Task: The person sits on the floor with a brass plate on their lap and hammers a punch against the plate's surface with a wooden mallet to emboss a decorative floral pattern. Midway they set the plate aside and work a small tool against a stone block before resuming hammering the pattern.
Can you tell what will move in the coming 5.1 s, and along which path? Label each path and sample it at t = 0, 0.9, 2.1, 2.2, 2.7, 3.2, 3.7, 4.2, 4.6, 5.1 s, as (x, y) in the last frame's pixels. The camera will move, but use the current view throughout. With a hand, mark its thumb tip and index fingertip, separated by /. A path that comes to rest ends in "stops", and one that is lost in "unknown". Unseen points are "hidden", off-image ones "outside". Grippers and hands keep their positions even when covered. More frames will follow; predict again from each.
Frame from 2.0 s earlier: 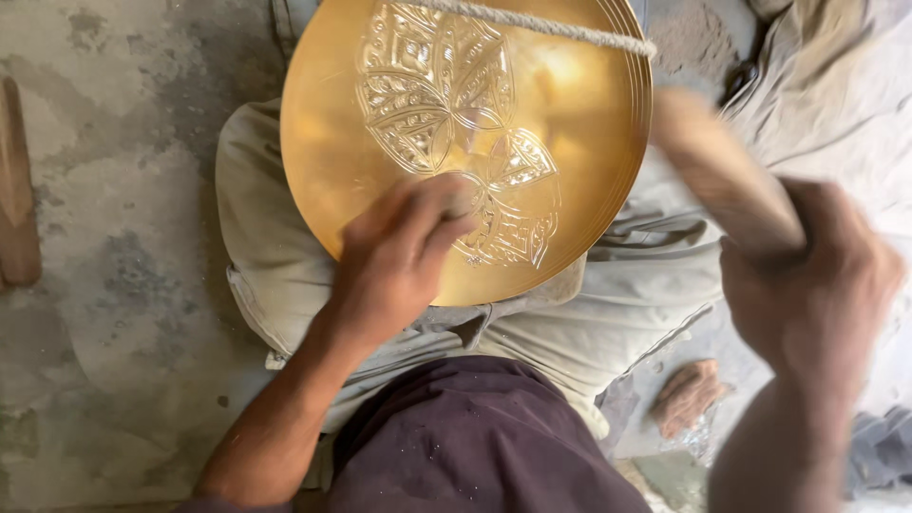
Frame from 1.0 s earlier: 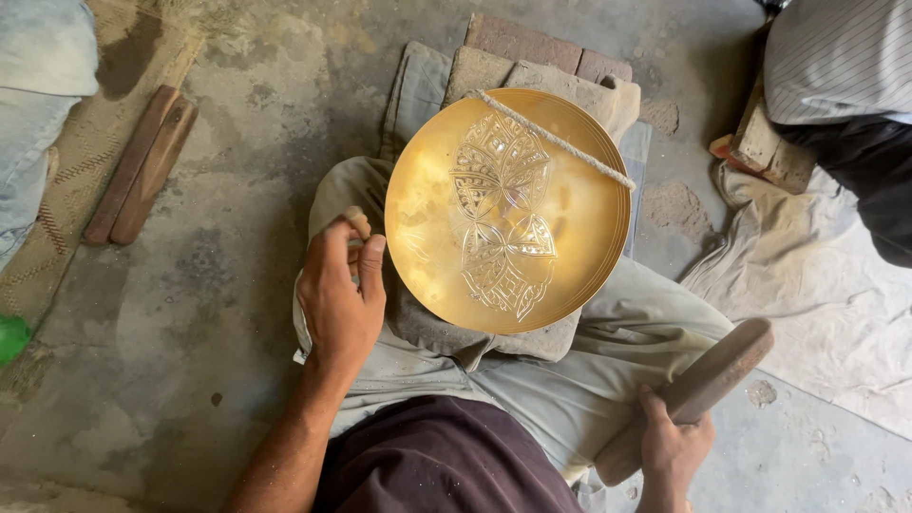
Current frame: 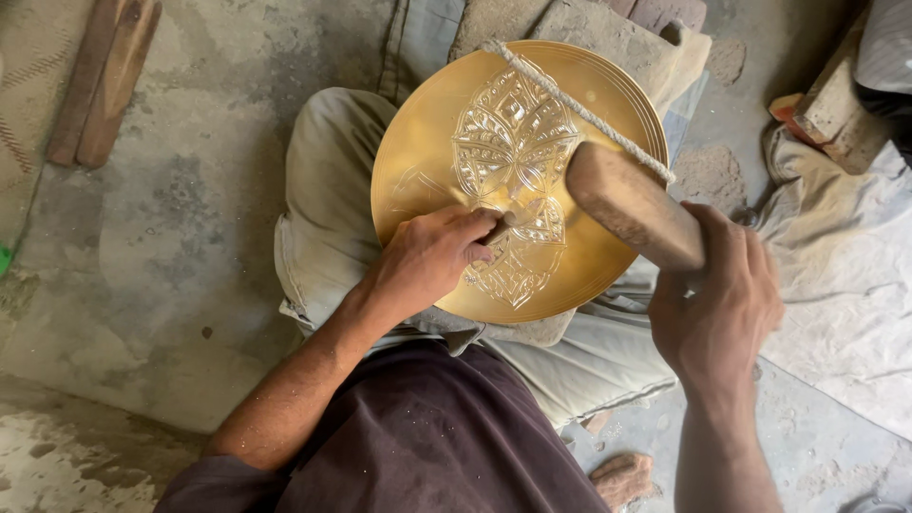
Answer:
wooden mallet stick: (658, 224) (645, 235) (691, 196) (695, 198) (638, 202) (653, 185) (623, 201) (624, 150) (624, 198) (618, 199)
small metal punch: (502, 225) (501, 228) (532, 203) (520, 204) (510, 207) (501, 209) (496, 210) (492, 210) hidden hidden
left hand: (491, 253)/(496, 221) (490, 246)/(502, 221) (536, 223)/(531, 200) (532, 220)/(522, 204) (517, 224)/(502, 216) (521, 222)/(509, 208) (515, 226)/(501, 224) (515, 222)/(505, 219) (507, 231)/(491, 236) (509, 228)/(497, 224)
right hand: (685, 254)/(695, 209) (673, 244)/(680, 205) (718, 207)/(720, 179) (734, 187)/(718, 159) (687, 188)/(687, 170) (708, 189)/(700, 170) (687, 182)/(681, 165) (686, 195)/(699, 145) (689, 177)/(680, 161) (666, 199)/(671, 172)

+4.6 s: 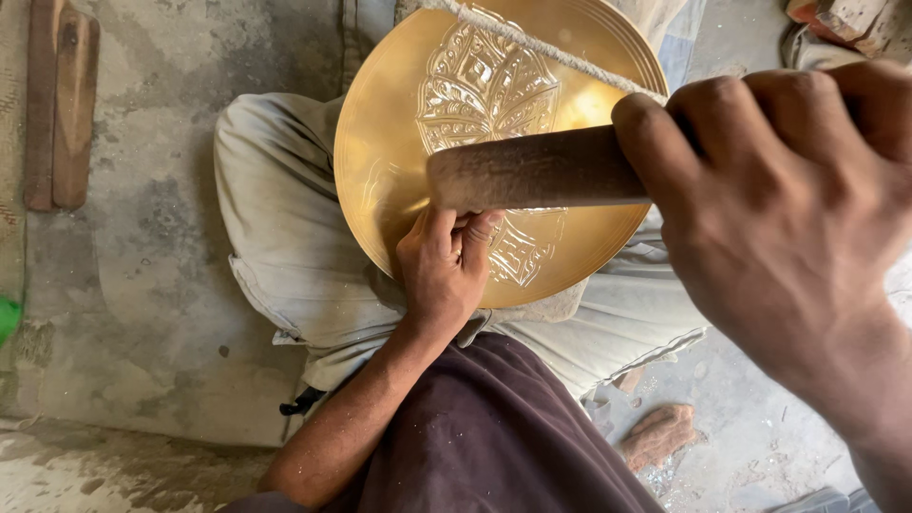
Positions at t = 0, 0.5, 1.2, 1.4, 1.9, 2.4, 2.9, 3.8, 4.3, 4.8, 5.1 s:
wooden mallet stick: (606, 167) (600, 169) (600, 160) (639, 212) (728, 168) (694, 168) (663, 145) (579, 220) (690, 219) (677, 284) (680, 288)
small metal punch: hidden hidden hidden hidden (519, 179) (515, 187) (483, 203) (501, 210) (510, 213) (564, 237) (561, 242)
left hand: (490, 214)/(474, 222) (489, 213)/(476, 210) (494, 212)/(479, 210) (484, 207)/(462, 190) (518, 205)/(520, 178) (518, 213)/(514, 183) (508, 217)/(490, 207) (466, 254)/(457, 271) (514, 230)/(510, 207) (535, 229)/(556, 222) (531, 224)/(557, 227)
right hand: (680, 130)/(668, 111) (655, 160)/(657, 127) (704, 159)/(670, 120) (743, 223)/(704, 162) (756, 213)/(782, 150) (728, 191)/(735, 147) (716, 199)/(694, 150) (643, 184)/(631, 139) (719, 210)/(721, 176) (668, 303)/(697, 282) (676, 282)/(709, 270)

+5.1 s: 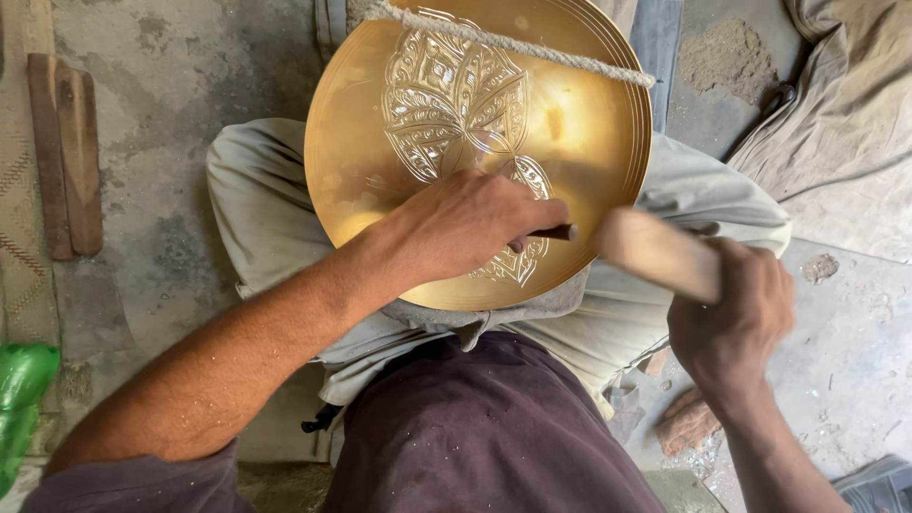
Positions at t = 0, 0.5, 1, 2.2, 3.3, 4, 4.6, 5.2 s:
wooden mallet stick: (684, 265) (660, 209) (778, 116) (605, 117) (597, 172) (592, 182) (586, 174) (581, 151)
small metal punch: (553, 231) (478, 188) (490, 187) (448, 208) (455, 221) (455, 225) (456, 228) (447, 218)
left hand: (520, 216)/(547, 217) (496, 210)/(478, 192) (493, 213)/(491, 184) (477, 220)/(456, 214) (477, 224)/(456, 218) (480, 230)/(459, 220) (475, 231)/(458, 219) (478, 233)/(454, 228)
right hand: (679, 258)/(712, 243) (685, 206)/(691, 172) (659, 180)/(682, 181) (621, 142)/(629, 116) (653, 159)/(648, 129) (632, 161)/(648, 142) (656, 165)/(642, 126) (622, 170)/(633, 127)

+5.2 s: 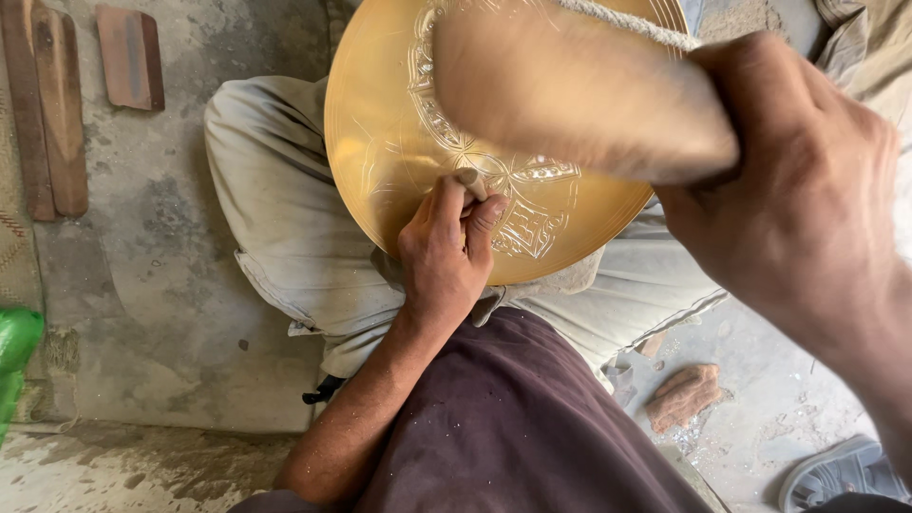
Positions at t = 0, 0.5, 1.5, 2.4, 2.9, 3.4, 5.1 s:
wooden mallet stick: (634, 111) (632, 156) (731, 160) (653, 130) (571, 167) (699, 177) hidden
small metal punch: (472, 184) (483, 181) (508, 176) (484, 187) (497, 186) (510, 186) hidden
small reddish sharpening stone: (130, 58) (130, 58) (130, 58) (130, 58) (130, 58) (130, 58) outside
left hand: (504, 201)/(479, 195) (501, 198)/(479, 186) (519, 202)/(511, 164) (505, 204)/(488, 194) (473, 230)/(462, 241) (508, 204)/(499, 186) outside
right hand: (676, 132)/(696, 85) (707, 137)/(710, 99) (743, 165)/(776, 138) (686, 156)/(699, 140) (653, 181)/(670, 139) (713, 188)/(740, 167) (655, 249)/(672, 249)

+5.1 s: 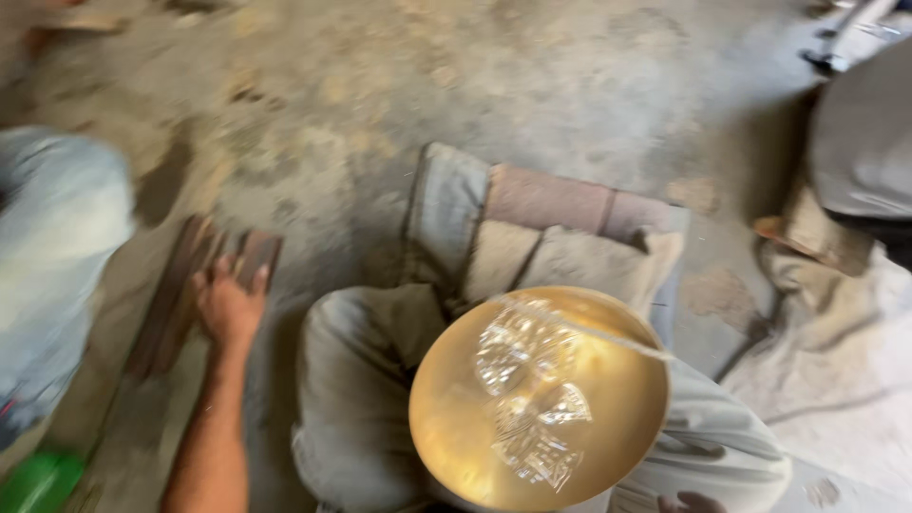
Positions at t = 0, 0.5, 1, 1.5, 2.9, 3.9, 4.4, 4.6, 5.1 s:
small metal punch: hidden hidden hidden (741, 257) (667, 289) (667, 284) (661, 264) (668, 289) hidden
small reddish sharpening stone: (256, 259) (296, 226) (669, 241) (663, 190) (658, 229) (664, 246) (662, 240) (662, 247) (667, 246)
left hand: (273, 254)/(228, 235) (318, 244)/(265, 221) (648, 228)/(662, 228) (721, 233)/(723, 227) (628, 251)/(655, 178) (630, 252)/(661, 181) (653, 202)/(645, 185) (632, 227)/(657, 185) (646, 226)/(651, 202)
right hand: (661, 481)/(678, 482) (689, 415)/(699, 414) (717, 284)/(737, 271) (763, 254)/(744, 225) (676, 306)/(675, 282) (672, 285)/(676, 274) (666, 275)/(669, 270) (678, 287)/(681, 279) (672, 281)/(671, 272)

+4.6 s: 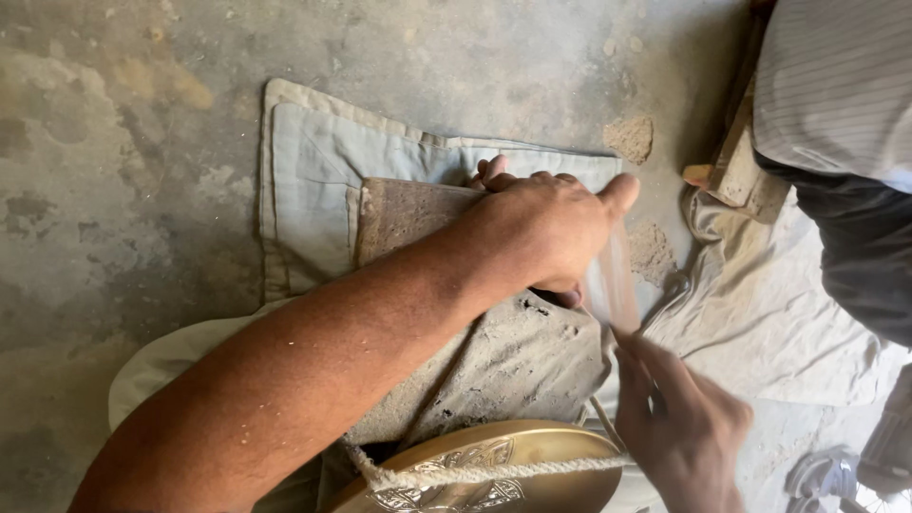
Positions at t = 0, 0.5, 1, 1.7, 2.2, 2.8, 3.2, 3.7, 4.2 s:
small metal punch: (616, 333) hidden hidden (702, 396) (628, 362) (608, 382) (613, 373) (619, 364) (617, 315)
small reddish sharpening stone: (610, 274) (615, 269) (613, 269) (644, 308) (621, 291) (610, 324) (608, 315) (610, 293) (610, 276)
left hand: (574, 251)/(606, 177) (593, 248)/(597, 203) (629, 225)/(590, 238) (623, 275)/(671, 261) (576, 261)/(640, 243) (556, 292)/(631, 254) (541, 277)/(631, 245) (558, 276)/(613, 228) (565, 272)/(615, 227)
right hand: (628, 333)/(633, 322) (622, 326)/(621, 313) (632, 309)/(633, 293) (689, 404)/(714, 382) (635, 380)/(644, 368) (613, 414)/(622, 383) (622, 394)/(630, 373) (626, 362)/(628, 347) (628, 327)/(627, 321)

